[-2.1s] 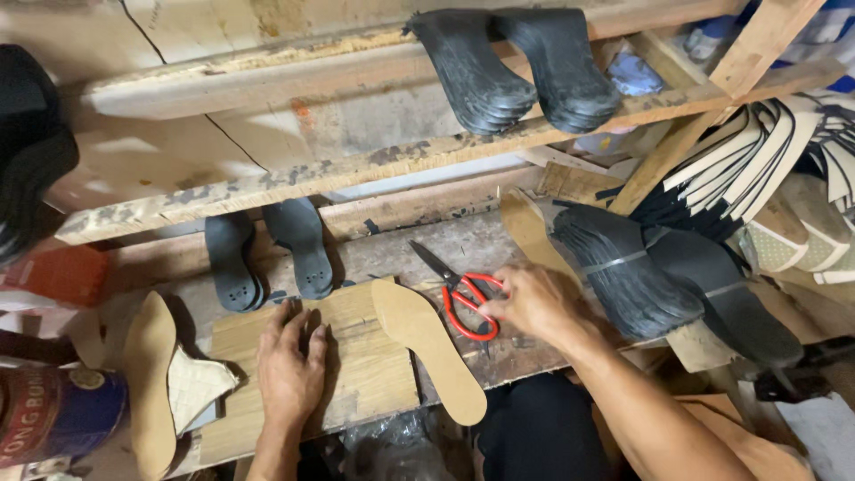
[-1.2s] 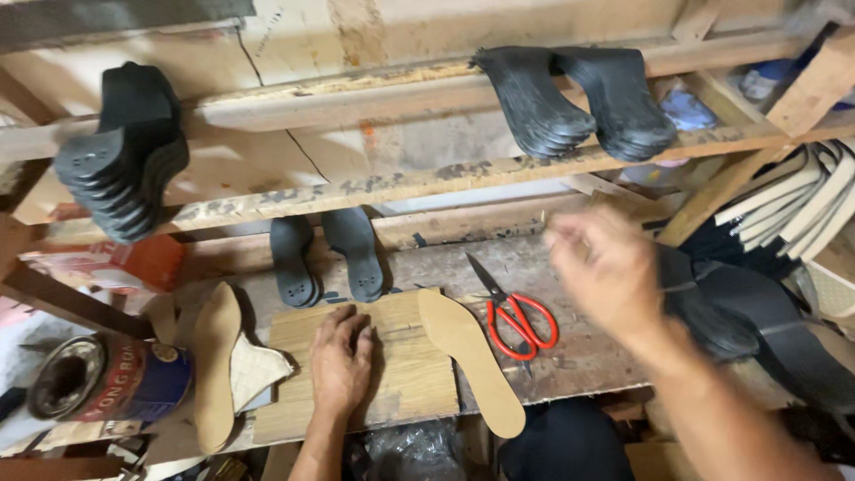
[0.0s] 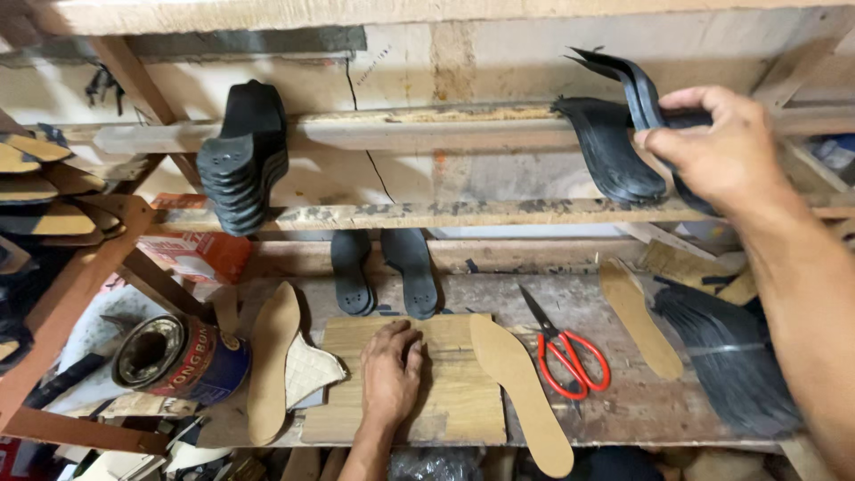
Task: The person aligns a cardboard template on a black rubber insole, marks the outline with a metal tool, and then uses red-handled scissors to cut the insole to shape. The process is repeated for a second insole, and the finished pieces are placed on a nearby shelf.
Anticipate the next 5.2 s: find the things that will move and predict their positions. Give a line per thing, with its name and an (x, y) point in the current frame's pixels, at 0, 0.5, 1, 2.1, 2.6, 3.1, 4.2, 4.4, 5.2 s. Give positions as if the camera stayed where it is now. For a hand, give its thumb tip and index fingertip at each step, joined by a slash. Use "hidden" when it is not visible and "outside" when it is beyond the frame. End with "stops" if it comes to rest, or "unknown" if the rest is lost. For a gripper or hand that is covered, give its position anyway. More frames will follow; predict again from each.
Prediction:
small stack of black rubber insoles: (644, 107) (596, 141) (566, 159) (576, 304) (581, 322) stops
small stack of black rubber insoles: (705, 146) (705, 146) (705, 146) (705, 146) (705, 146) (731, 114) (565, 303) (620, 302) (637, 329)
right hand: (645, 136)/(664, 105) (662, 157)/(610, 149) (645, 184)/(591, 167) (585, 351)/(592, 317) (705, 166)/(736, 146) (734, 171)/(760, 141) (598, 370)/(605, 326) (624, 350)/(637, 315) (578, 374)/(586, 352)

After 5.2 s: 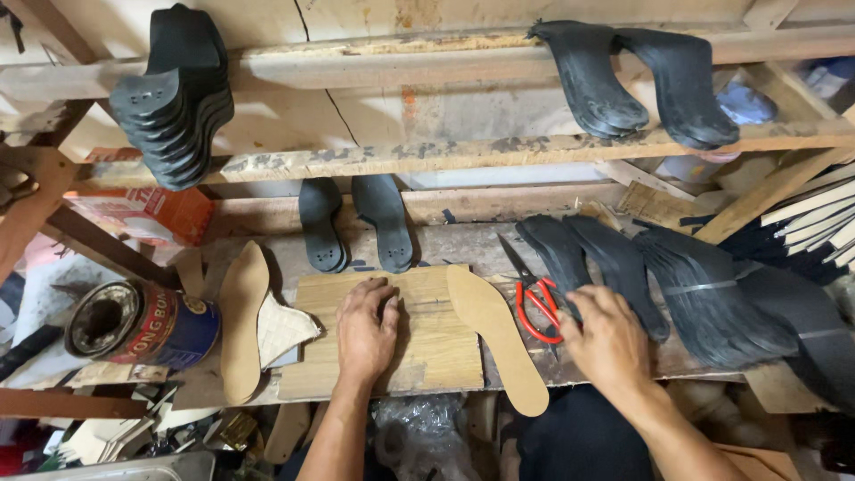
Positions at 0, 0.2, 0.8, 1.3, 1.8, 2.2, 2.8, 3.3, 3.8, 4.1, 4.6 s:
single black rubber insole: hidden hidden hidden (452, 328) (403, 369) (412, 380) (412, 366) (412, 368) (416, 371) stops
tan cardboard insole template: (498, 335) (498, 335) (498, 335) (498, 335) (476, 336) (404, 384) (386, 403) (392, 392) stops
left hand: (394, 301)/(390, 291) (394, 302)/(392, 290) (395, 301)/(392, 289) (430, 314)/(433, 298) (370, 361)/(387, 352) (382, 363)/(403, 343) (395, 367)/(390, 349) (389, 361)/(393, 352) (392, 363)/(391, 352) (398, 362)/(389, 350) (404, 361)/(389, 343)
right hand: (556, 319)/(563, 297) (508, 385)/(519, 343) (588, 290)/(588, 266) (520, 355)/(513, 328) (520, 391)/(521, 348) (483, 450)/(476, 403) (500, 435)/(490, 388) (497, 427)/(493, 404) (502, 422)/(493, 406) (513, 429)/(504, 408) (513, 431)/(505, 409)

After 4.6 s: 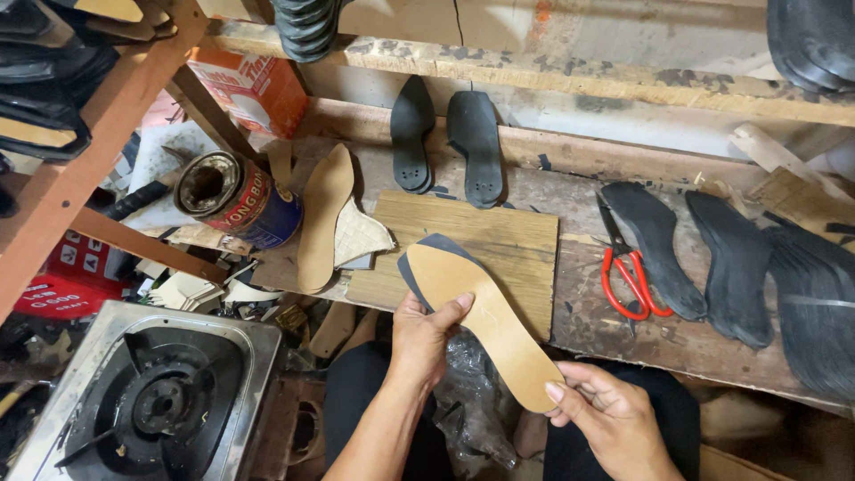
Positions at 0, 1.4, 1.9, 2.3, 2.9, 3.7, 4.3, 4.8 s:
single black rubber insole: (477, 314) (474, 312) (476, 312) (481, 314) (481, 316) (480, 362) (497, 377) (493, 373)
tan cardboard insole template: (485, 322) (487, 317) (485, 321) (489, 323) (489, 324) (498, 367) (498, 385) (491, 382)
left hand: (467, 298)/(455, 277) (461, 296)/(452, 274) (464, 297)/(458, 279) (466, 293)/(466, 279) (465, 297)/(463, 282) (477, 338)/(483, 328) (494, 360)/(498, 353) (491, 362)/(496, 357)
right hand: (557, 393)/(553, 371) (548, 395)/(544, 371) (552, 400)/(548, 377) (548, 407)/(542, 386) (547, 411)/(542, 391) (604, 286)/(603, 269) (598, 276)/(580, 261) (596, 247)/(592, 235)

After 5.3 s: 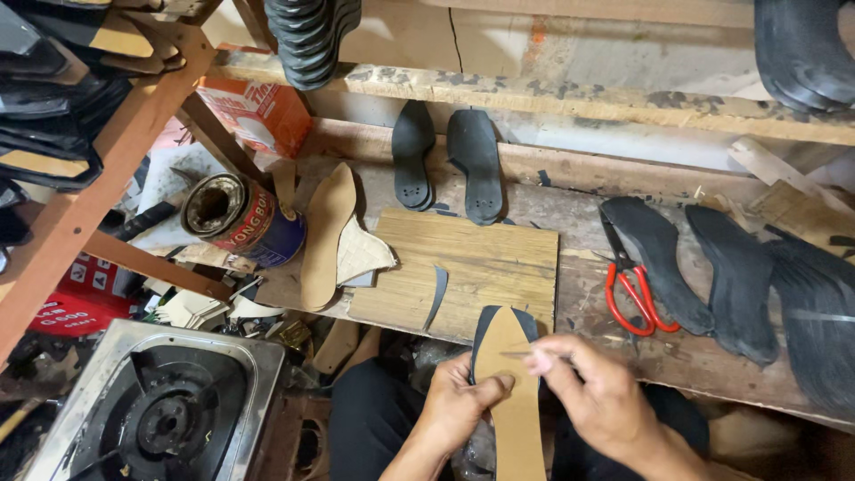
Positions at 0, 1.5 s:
thin metal marking tool: (518, 354) (527, 325)
right hand: (546, 363)/(540, 350) (543, 329)/(543, 318)

